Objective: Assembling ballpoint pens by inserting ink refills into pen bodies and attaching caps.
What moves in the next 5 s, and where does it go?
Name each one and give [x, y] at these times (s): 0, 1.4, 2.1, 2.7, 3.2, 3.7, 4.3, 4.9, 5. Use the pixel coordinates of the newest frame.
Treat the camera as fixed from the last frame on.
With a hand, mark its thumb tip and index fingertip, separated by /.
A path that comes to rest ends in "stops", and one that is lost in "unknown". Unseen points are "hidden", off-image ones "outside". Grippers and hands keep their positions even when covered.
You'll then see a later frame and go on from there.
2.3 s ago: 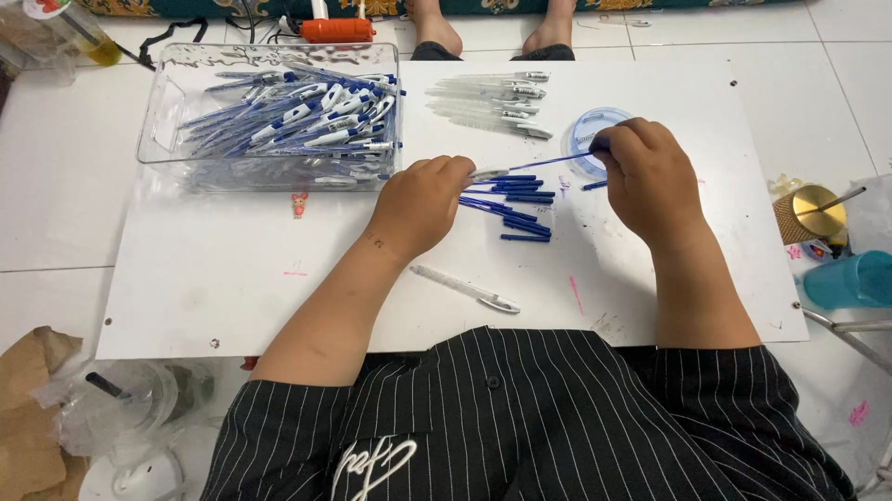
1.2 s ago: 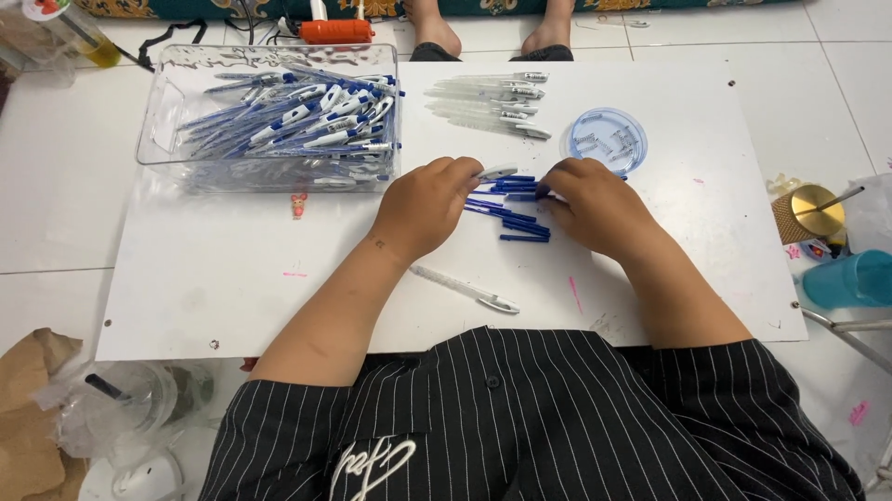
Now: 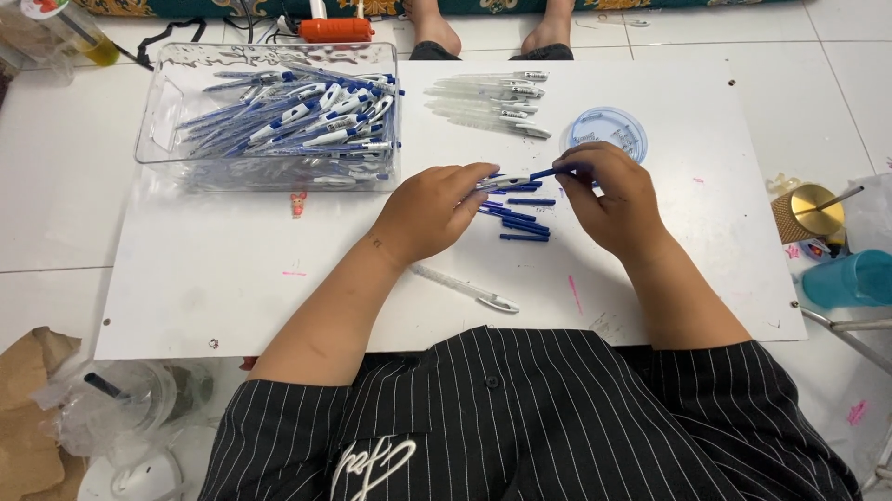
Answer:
clear pen barrel with white clip: [491, 184] [504, 197] [344, 102] hidden hidden hidden hidden hidden hidden
clear pen barrel with white clip: [467, 288] [467, 288] [467, 288] [495, 278] [483, 198] [498, 185] [481, 173] stops
blue pen plunger cap: [552, 171] [542, 192] hidden hidden hidden hidden hidden hidden hidden
left hand: [481, 187]/[493, 168] [489, 205]/[492, 190] [352, 110]/[347, 88] [486, 277]/[490, 272] [480, 204]/[492, 187] [485, 195]/[492, 180] [471, 180]/[475, 169] stops
right hand: [562, 172]/[557, 164] [548, 175]/[539, 204] [598, 137]/[598, 137] [599, 157]/[597, 142] [597, 139]/[596, 126] [545, 180]/[541, 171] [551, 209]/[542, 191] [513, 215]/[509, 196] [524, 212]/[521, 194]

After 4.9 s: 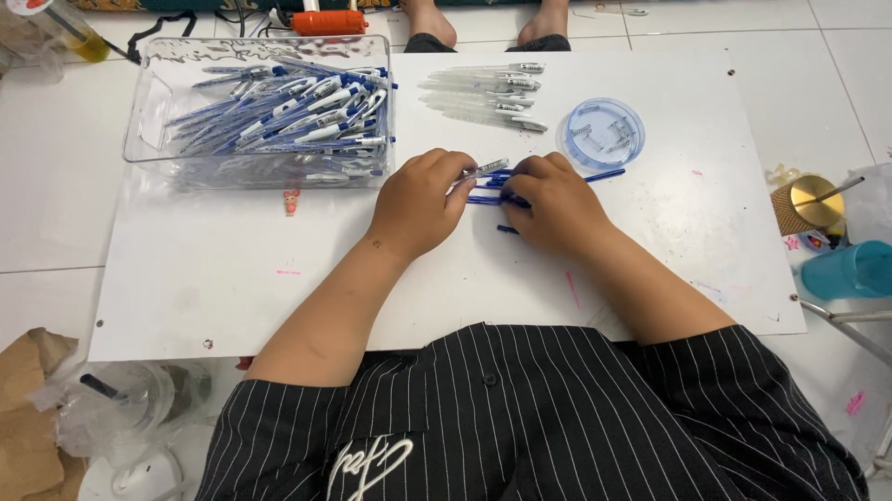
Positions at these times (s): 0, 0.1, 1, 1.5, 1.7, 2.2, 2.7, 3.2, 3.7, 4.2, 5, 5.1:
clear pen barrel with white clip: [477, 171] [476, 172] [463, 152] [476, 164] [489, 173] [479, 172] [479, 170] [492, 181] [495, 183] [492, 173] hidden hidden
thin blue ink refill: [488, 199] [490, 197] [530, 150] [538, 151] hidden hidden hidden hidden hidden hidden hidden hidden
blue pen plunger cap: hidden hidden [534, 194] [534, 194] [534, 194] [534, 194] [542, 164] [534, 177] [534, 181] [530, 169] hidden hidden
left hand: [465, 179]/[470, 165] [466, 179]/[468, 166] [449, 159]/[456, 147] [464, 167]/[471, 156] [478, 177]/[484, 166] [472, 185]/[473, 163] [470, 183]/[475, 162] [479, 188]/[486, 172] [482, 190]/[487, 173] [474, 181]/[480, 162] [362, 111]/[376, 92] [426, 135]/[443, 125]
right hand: [512, 209]/[508, 190] [523, 207]/[520, 188] [568, 152]/[560, 144] [585, 136]/[569, 139] [529, 183]/[535, 128] [554, 199]/[542, 184] [559, 164]/[552, 155] [549, 178]/[543, 171] [541, 182]/[537, 174] [537, 176]/[536, 157] [595, 137]/[590, 126] [577, 140]/[570, 131]

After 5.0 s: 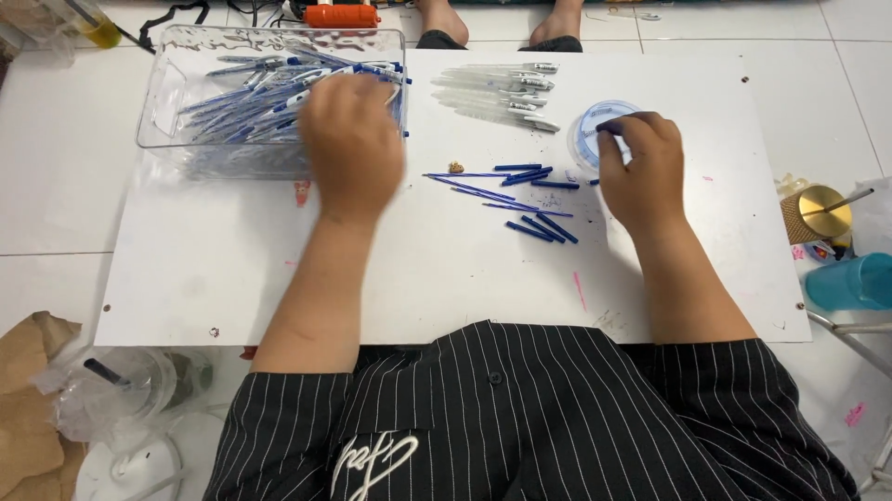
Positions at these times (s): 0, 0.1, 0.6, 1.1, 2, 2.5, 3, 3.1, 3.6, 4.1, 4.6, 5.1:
clear pen barrel with white clip: [510, 120] [510, 120] [509, 130] [506, 163] [502, 161] [507, 166] [501, 153] [498, 153] [501, 158] [502, 167] [483, 129] [501, 154]
thin blue ink refill: hidden hidden hidden hidden hidden hidden [494, 199] [494, 198] [563, 146] [548, 163] hidden hidden
blue pen plunger cap: [555, 184] [555, 184] [555, 184] [555, 184] [555, 184] [555, 184] [555, 184] [555, 184] [555, 184] [555, 184] [554, 185] [569, 146]
left hand: [375, 105]/[390, 86] [439, 131]/[457, 121] [468, 163]/[478, 159] [478, 170]/[492, 156] [487, 172]/[492, 156] [488, 175]/[498, 164] [484, 164]/[485, 158] [481, 163]/[483, 155] [481, 166]/[489, 153] [480, 171]/[490, 158] [465, 148]/[464, 140] [483, 165]/[488, 149]
right hand: [608, 139]/[603, 128] [590, 141]/[583, 132] [558, 159]/[551, 145] [557, 168]/[558, 146] [561, 154]/[555, 147] [549, 159]/[545, 146] [529, 207]/[522, 191] [528, 203]/[521, 189] [596, 138]/[587, 138] [542, 167]/[541, 143] [579, 195]/[571, 176] [593, 146]/[591, 139]

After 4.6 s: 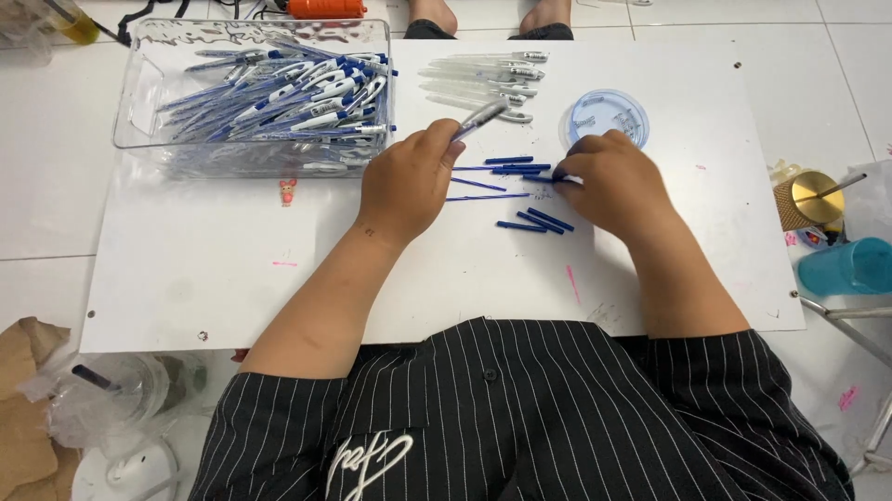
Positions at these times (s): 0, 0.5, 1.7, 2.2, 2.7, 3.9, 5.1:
clear pen barrel with white clip: [471, 122] [490, 147] [495, 165] [496, 165] [500, 171] [499, 165] [327, 85]
blue pen plunger cap: [545, 178] [559, 138] [552, 156] [555, 154] [552, 167] [555, 153] hidden
left hand: [454, 142]/[454, 134] [472, 159]/[477, 143] [473, 175]/[483, 161] [473, 174]/[485, 160] [474, 180]/[486, 166] [475, 176]/[483, 162] [304, 105]/[317, 91]
right hand: [570, 188]/[562, 169] [583, 139]/[580, 131] [563, 154]/[560, 129] [561, 153]/[560, 140] [572, 148]/[554, 138] [557, 157]/[553, 144] [605, 124]/[601, 126]

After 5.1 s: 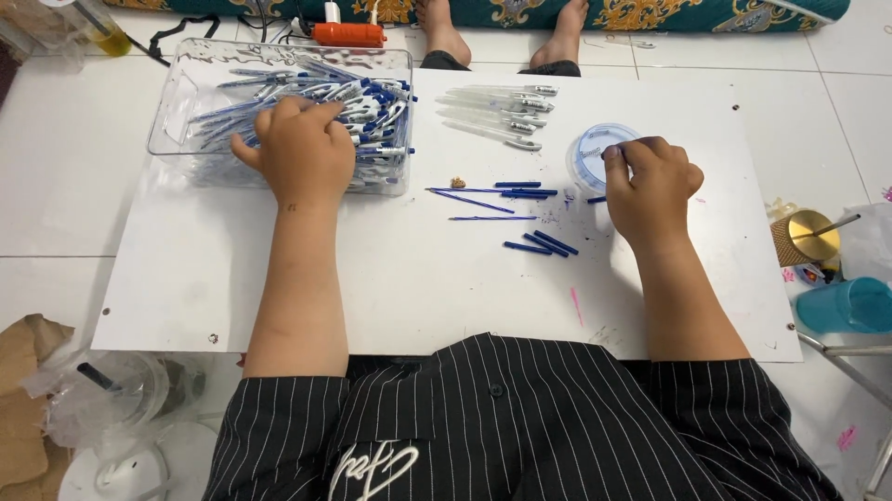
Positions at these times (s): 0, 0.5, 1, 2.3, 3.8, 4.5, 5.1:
bunch of clear pen barrels: [498, 116] [498, 116] [486, 118] [526, 168] [550, 189] stops
clear pen barrel with white clip: hidden hidden hidden hidden [507, 175] [492, 159] [490, 153]
left hand: [329, 123]/[341, 110] [404, 123]/[413, 110] [494, 205]/[495, 178] [497, 205]/[509, 176] [482, 182]/[499, 168] [476, 175]/[486, 160] [474, 168]/[482, 152]
right hand: [613, 153]/[609, 155] [604, 157]/[603, 157] [485, 147]/[498, 76] [517, 188]/[511, 181] [571, 158]/[563, 150] [522, 218]/[515, 200] [530, 184]/[525, 173]

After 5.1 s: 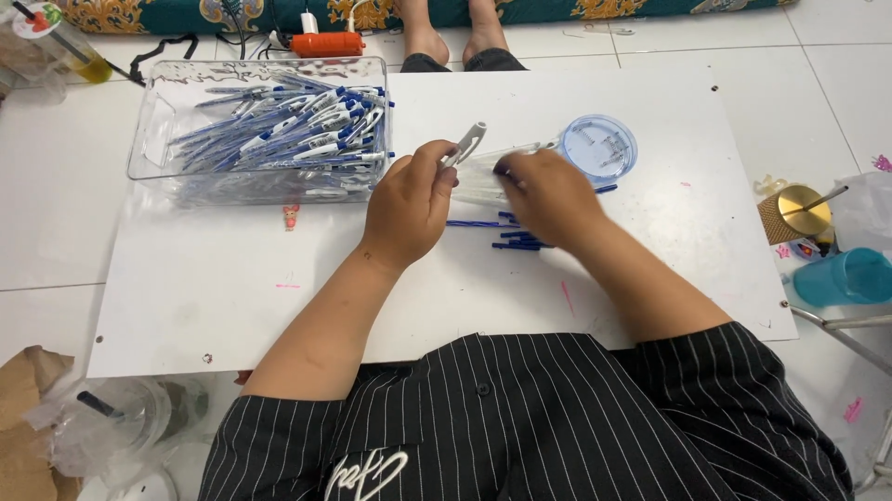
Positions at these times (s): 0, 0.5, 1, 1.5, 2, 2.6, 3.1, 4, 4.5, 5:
clear pen barrel with white clip: [461, 150] [473, 166] [474, 172] [478, 176] [480, 176] [476, 174] [476, 173] [483, 179] stops
left hand: [447, 167]/[454, 150] [458, 182]/[465, 164] [460, 186]/[468, 170] [462, 189]/[470, 171] [462, 191]/[470, 173] [461, 187]/[466, 173] [458, 187]/[462, 172] [461, 187]/[462, 184] [463, 183]/[463, 191] [464, 182]/[467, 181]
right hand: [508, 178]/[502, 168] [593, 143]/[574, 136] [603, 125]/[580, 128] [596, 122]/[574, 129] [565, 143]/[548, 133] [517, 225]/[507, 204] [540, 158]/[533, 147] [533, 152]/[518, 146] [530, 159]/[529, 161] [561, 138]/[531, 152]

